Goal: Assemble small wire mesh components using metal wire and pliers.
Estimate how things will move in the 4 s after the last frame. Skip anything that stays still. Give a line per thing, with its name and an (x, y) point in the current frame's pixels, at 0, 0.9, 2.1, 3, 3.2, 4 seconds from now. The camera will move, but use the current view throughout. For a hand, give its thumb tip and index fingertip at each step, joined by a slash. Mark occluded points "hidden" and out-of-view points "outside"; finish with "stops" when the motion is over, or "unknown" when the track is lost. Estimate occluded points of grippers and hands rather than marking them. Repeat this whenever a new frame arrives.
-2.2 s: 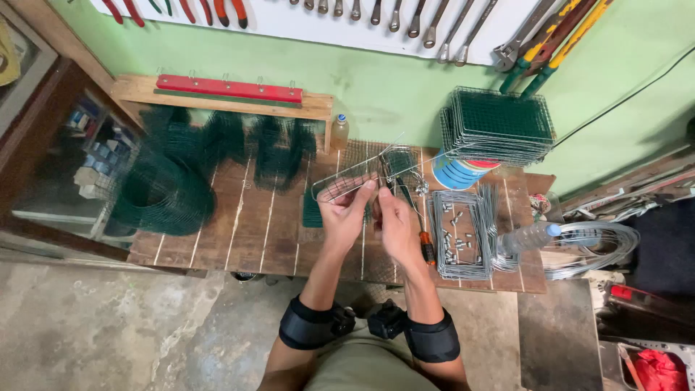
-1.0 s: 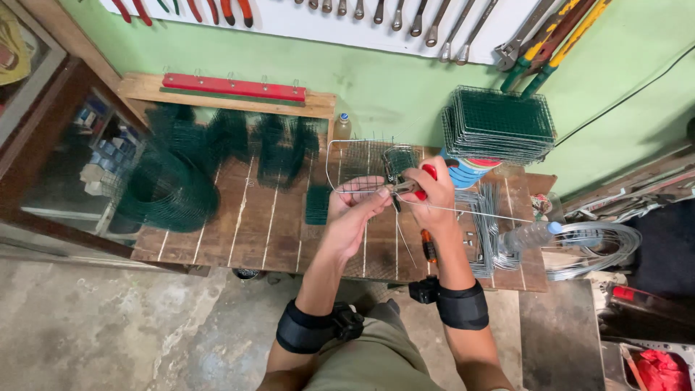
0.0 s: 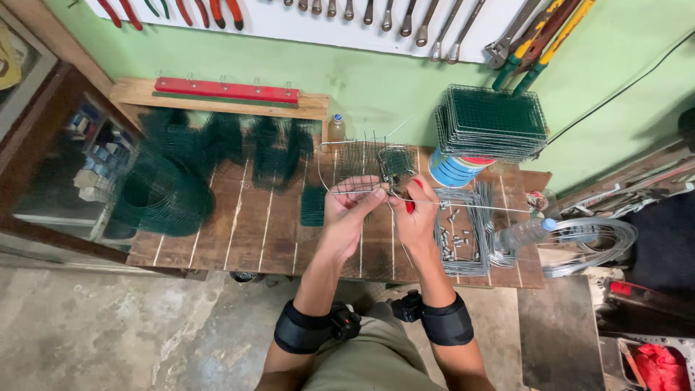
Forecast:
bent wire frame with small mesh piece: (358, 168) (356, 175) (363, 165) (360, 166) (358, 166) (370, 160)
red-handled pliers: (408, 197) hidden (413, 180) (412, 190) (408, 190) (425, 196)
right hand: (385, 195)/(401, 194) (388, 198)/(381, 220) (392, 198)/(405, 173) (390, 195)/(412, 190) (387, 192)/(406, 189) (405, 183)/(404, 188)

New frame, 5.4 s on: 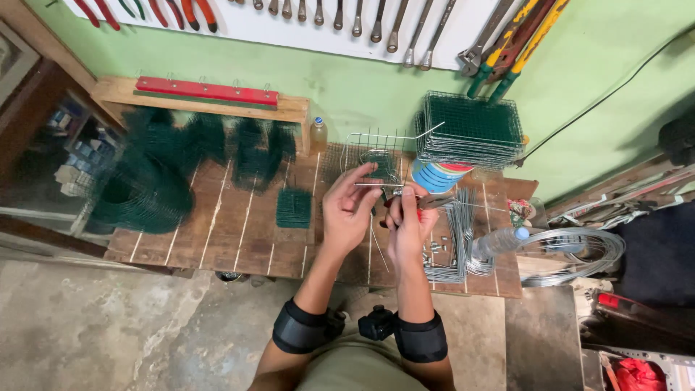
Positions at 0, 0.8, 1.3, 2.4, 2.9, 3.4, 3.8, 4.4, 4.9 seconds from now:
bent wire frame with small mesh piece: (378, 161) (376, 161) (376, 164) (379, 180) (385, 196) (379, 174) (381, 179) (377, 181) (368, 174)
red-handled pliers: (424, 206) (413, 206) hidden hidden hidden hidden (409, 211) (402, 213) hidden
left hand: (376, 192)/(369, 165) (376, 189)/(373, 165) (374, 190)/(371, 170) (381, 196)/(383, 183) (376, 203)/(389, 198) (376, 194)/(375, 180) (376, 204)/(377, 178) (378, 207)/(375, 180) (373, 202)/(370, 183)
right hand: (408, 190)/(404, 186) (400, 197)/(395, 208) (392, 199)/(379, 214) (399, 202)/(392, 228) (396, 202)/(390, 226) (390, 201)/(391, 211) (393, 206)/(403, 198) (386, 209)/(397, 210) (384, 205)/(385, 219)

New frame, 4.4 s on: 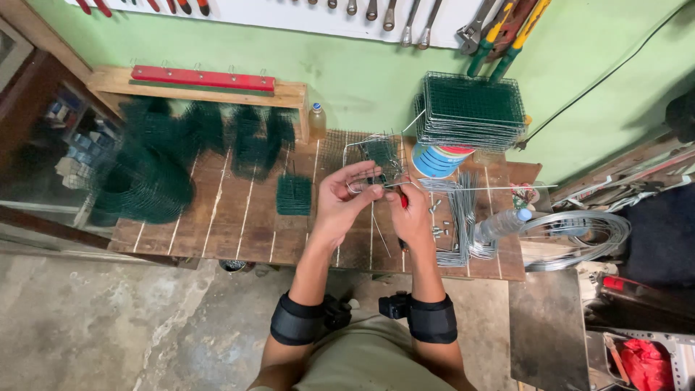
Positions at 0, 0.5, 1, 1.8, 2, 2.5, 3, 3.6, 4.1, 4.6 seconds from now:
bent wire frame with small mesh piece: (375, 163) (365, 157) (368, 157) (396, 180) (397, 177) (395, 171) (396, 179) (393, 182) (391, 167) (390, 140)
red-handled pliers: (401, 195) hidden hidden (417, 192) (419, 194) (420, 196) (421, 199) (417, 203) (411, 198) (443, 182)
left hand: (376, 190)/(372, 162) (371, 185)/(367, 166) (367, 180)/(365, 168) (386, 198)/(390, 176) (390, 198)/(392, 172) (395, 197)/(389, 173) (394, 200)/(389, 189) (392, 199)/(389, 185) (390, 186)/(392, 168) (392, 174)/(383, 135)
right hand: (385, 192)/(396, 194) (382, 188)/(384, 203) (377, 187)/(375, 204) (396, 208)/(409, 186) (397, 206)/(411, 190) (400, 198)/(408, 192) (402, 198)/(411, 188) (400, 202)/(404, 190) (395, 192)/(406, 199) (428, 164)/(420, 164)

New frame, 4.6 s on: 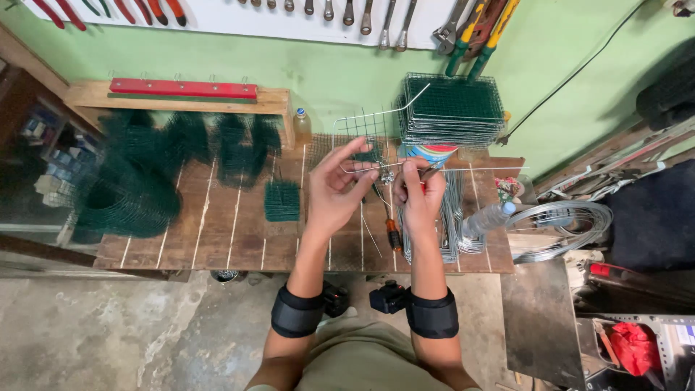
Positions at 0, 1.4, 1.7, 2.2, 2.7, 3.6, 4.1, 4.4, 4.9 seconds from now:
bent wire frame with small mesh piece: (370, 141) (376, 154) (375, 153) (370, 152) (368, 147) (365, 148) (366, 147) (359, 148) (358, 150)
red-handled pliers: (425, 180) (418, 191) (417, 190) (414, 188) (410, 190) (405, 193) (402, 189) (398, 191) (395, 190)
left hand: (373, 175)/(363, 137) (361, 179)/(361, 164) (362, 179)/(360, 160) (355, 177)/(357, 159) (361, 182)/(354, 149) (347, 175)/(345, 150) (357, 176)/(348, 147) (368, 183)/(365, 152) (366, 186)/(363, 153)
right hand: (409, 164)/(402, 164) (408, 181)/(403, 176) (406, 178)/(399, 176) (403, 177)/(394, 174) (400, 175)/(389, 171) (392, 178)/(383, 174) (392, 176)/(384, 172) (392, 177)/(386, 176) (388, 176)/(380, 179)

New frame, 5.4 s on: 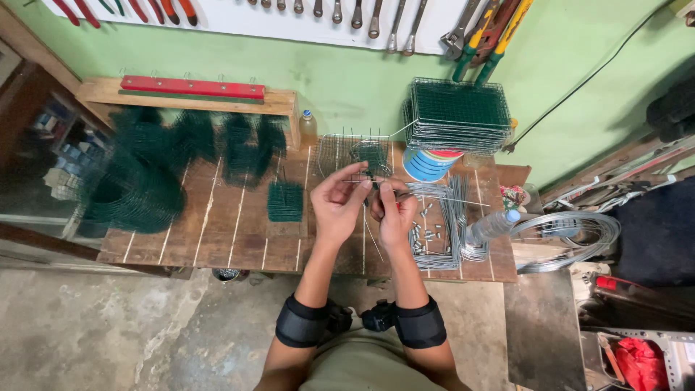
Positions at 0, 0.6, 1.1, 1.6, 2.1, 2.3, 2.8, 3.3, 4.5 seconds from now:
bent wire frame with small mesh piece: (361, 159) (360, 162) (354, 156) (353, 159) (352, 158) (353, 157) (363, 160) (366, 166) (370, 189)
red-handled pliers: (397, 198) (395, 198) (392, 199) (389, 198) (391, 195) (393, 196) (399, 197) (400, 197) (414, 195)
left hand: (366, 184)/(362, 164) (366, 184)/(362, 174) (371, 190)/(364, 154) (363, 184)/(358, 158) (364, 187)/(357, 159) (357, 186)/(352, 159) (345, 184)/(339, 161) (352, 188)/(342, 167) (357, 184)/(352, 167)
right hand: (386, 186)/(377, 183) (386, 187)/(377, 185) (387, 182)/(379, 187) (381, 183)/(372, 187) (380, 184)/(372, 186) (383, 182)/(379, 187) (380, 182)/(376, 183) (383, 184)/(378, 187) (402, 189)/(403, 194)

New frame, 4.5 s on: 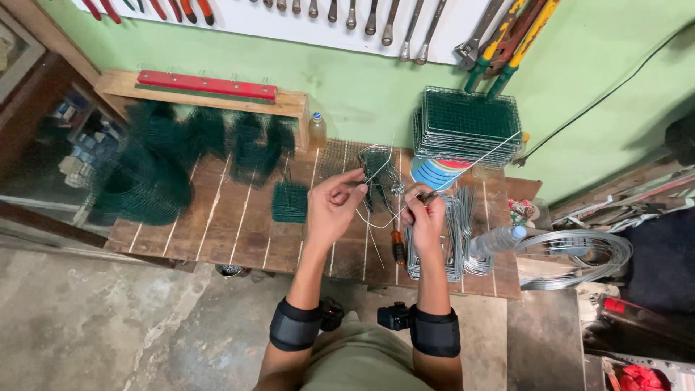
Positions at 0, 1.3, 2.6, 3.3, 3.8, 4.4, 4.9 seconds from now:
bent wire frame with small mesh piece: (377, 193) (373, 160) (387, 164) (382, 161) stops
red-handled pliers: (421, 202) (395, 199) (420, 187) (409, 194) stops
left hand: (364, 188)/(360, 170) (361, 178)/(341, 180) (364, 191)/(366, 176) (353, 176)/(326, 171) (352, 176)/(327, 172) (363, 190)/(330, 151) (360, 191)/(323, 151)
right hand: (409, 196)/(410, 201) (376, 191)/(374, 182) (410, 176)/(406, 187) (395, 180)/(391, 189) (394, 181)/(390, 190) (402, 177)/(397, 186) (397, 180)/(395, 190)

